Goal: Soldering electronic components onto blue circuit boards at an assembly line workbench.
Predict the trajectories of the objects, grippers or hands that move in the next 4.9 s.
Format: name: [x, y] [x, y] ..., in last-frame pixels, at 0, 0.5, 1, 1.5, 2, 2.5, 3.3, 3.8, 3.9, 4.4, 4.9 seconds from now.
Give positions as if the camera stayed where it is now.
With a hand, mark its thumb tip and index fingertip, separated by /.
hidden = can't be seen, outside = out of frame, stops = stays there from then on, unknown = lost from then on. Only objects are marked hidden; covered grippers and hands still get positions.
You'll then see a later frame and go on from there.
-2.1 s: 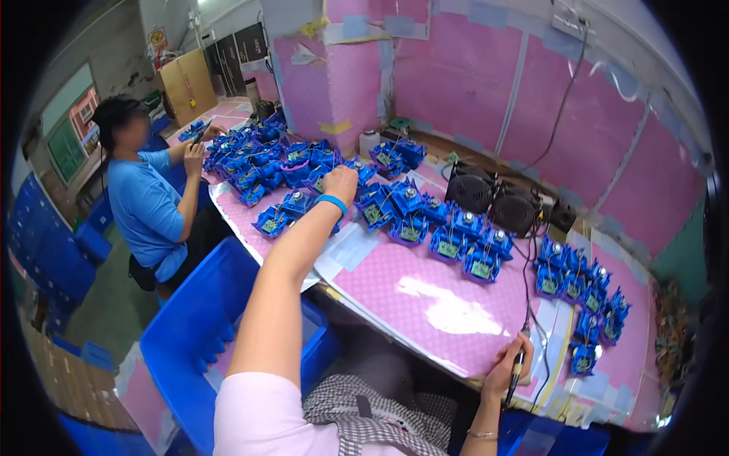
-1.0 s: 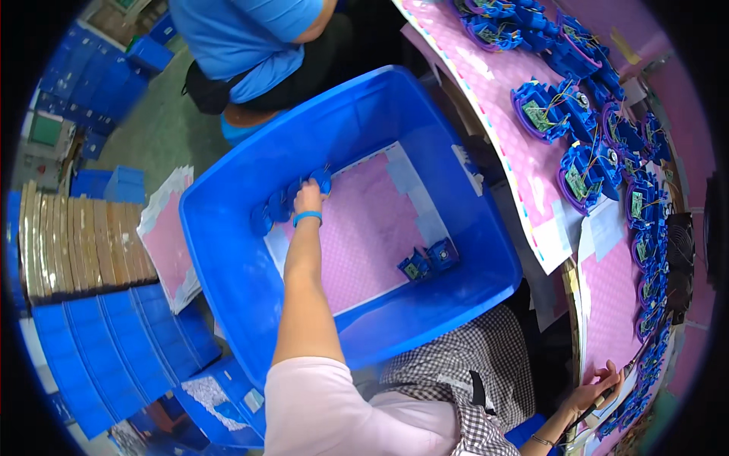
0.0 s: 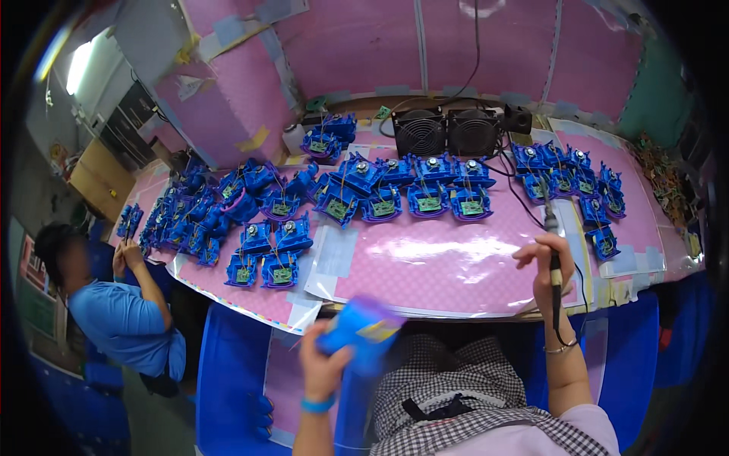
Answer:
soldering iron: [555, 274] [517, 245] [505, 260] [485, 302] [509, 274] [561, 287] [535, 287] [534, 287] [534, 287] [548, 281] [544, 278]
blue toy casing with circuit board: [362, 334] [472, 253] [468, 270] stops
left hand: [346, 349]/[329, 326] [433, 233]/[427, 244] [459, 238]/[447, 251] [428, 277]/[425, 295] [450, 299]/[433, 308] [427, 247]/[437, 238] [455, 259]/[458, 254] [457, 256]/[460, 251] [457, 255]/[460, 250] [463, 257]/[467, 247] [471, 254]/[475, 246]
right hand: [541, 246]/[536, 239] [491, 250]/[508, 241] [482, 275]/[497, 254] [472, 320]/[482, 320] [497, 278]/[497, 274] [545, 275]/[542, 268] [515, 278]/[511, 268] [513, 278]/[509, 268] [513, 277]/[509, 267] [527, 270]/[524, 261] [524, 268]/[520, 261]

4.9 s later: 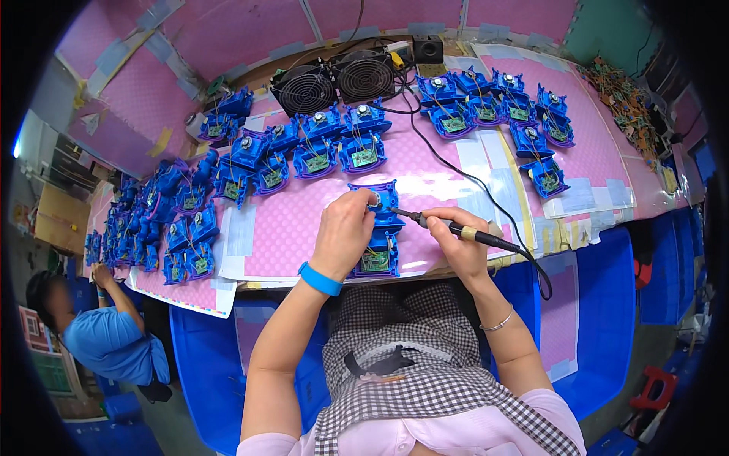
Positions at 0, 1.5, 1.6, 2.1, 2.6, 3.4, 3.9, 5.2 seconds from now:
left hand: [368, 211]/[371, 202] [344, 212]/[340, 204] [355, 210]/[351, 200] [379, 217]/[374, 211] [378, 216]/[373, 211] [378, 216]/[373, 211] [341, 212]/[335, 209] [364, 214]/[362, 210]
right hand: [431, 220]/[426, 212] [436, 217]/[432, 207] [434, 218]/[430, 209] [433, 221]/[429, 213] [436, 220]/[433, 210] [437, 222]/[438, 211] [446, 221]/[446, 210] [420, 223]/[419, 213]

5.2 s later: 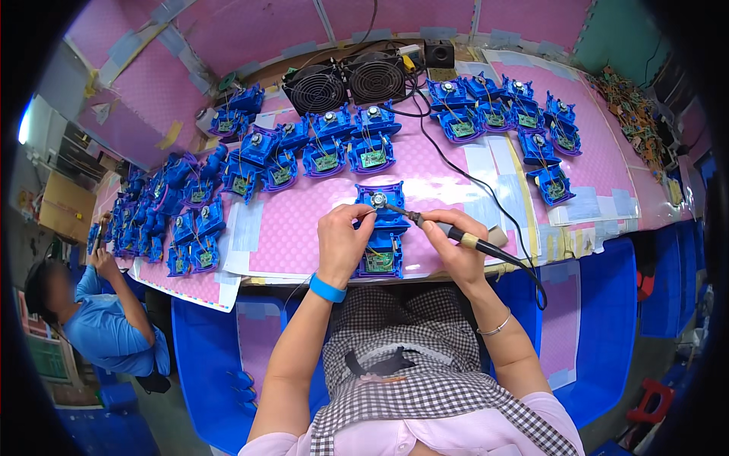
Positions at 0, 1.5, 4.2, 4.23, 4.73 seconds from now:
soldering iron: [460, 236] [498, 210] [407, 242] [407, 245] [425, 221]
blue toy casing with circuit board: [380, 230] [232, 240] stops
blue toy casing with circuit board: hidden hidden [377, 213] [381, 212] [384, 228]
left hand: [371, 215]/[369, 211] [241, 247]/[239, 250] [335, 179]/[341, 196] [327, 185]/[334, 201] [371, 261]/[353, 270]
right hand: [426, 225]/[426, 216] [478, 192]/[472, 178] [390, 260]/[397, 253] [391, 266]/[397, 261] [413, 229]/[416, 226]

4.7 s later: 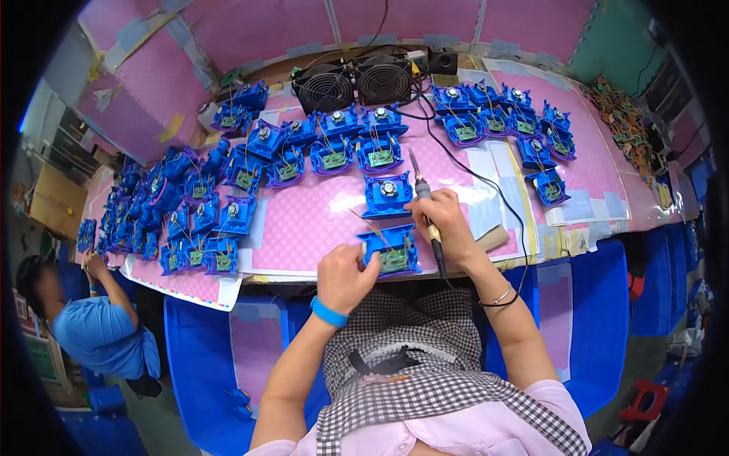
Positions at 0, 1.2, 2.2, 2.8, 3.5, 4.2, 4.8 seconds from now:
soldering iron: [429, 219] [462, 240] [481, 232] [474, 229] [480, 226] [480, 227] [474, 232]
left hand: [377, 259]/[358, 268] [372, 219]/[370, 215] [379, 221]/[382, 211] [390, 215]/[391, 204] [359, 213]/[351, 214] [362, 208]/[353, 219] [390, 218]/[386, 212]
right hand: [417, 227]/[422, 224] [435, 232]/[431, 224] [452, 222]/[450, 215] [445, 221]/[442, 215] [448, 218]/[444, 211] [450, 218]/[447, 210] [445, 222]/[442, 216]

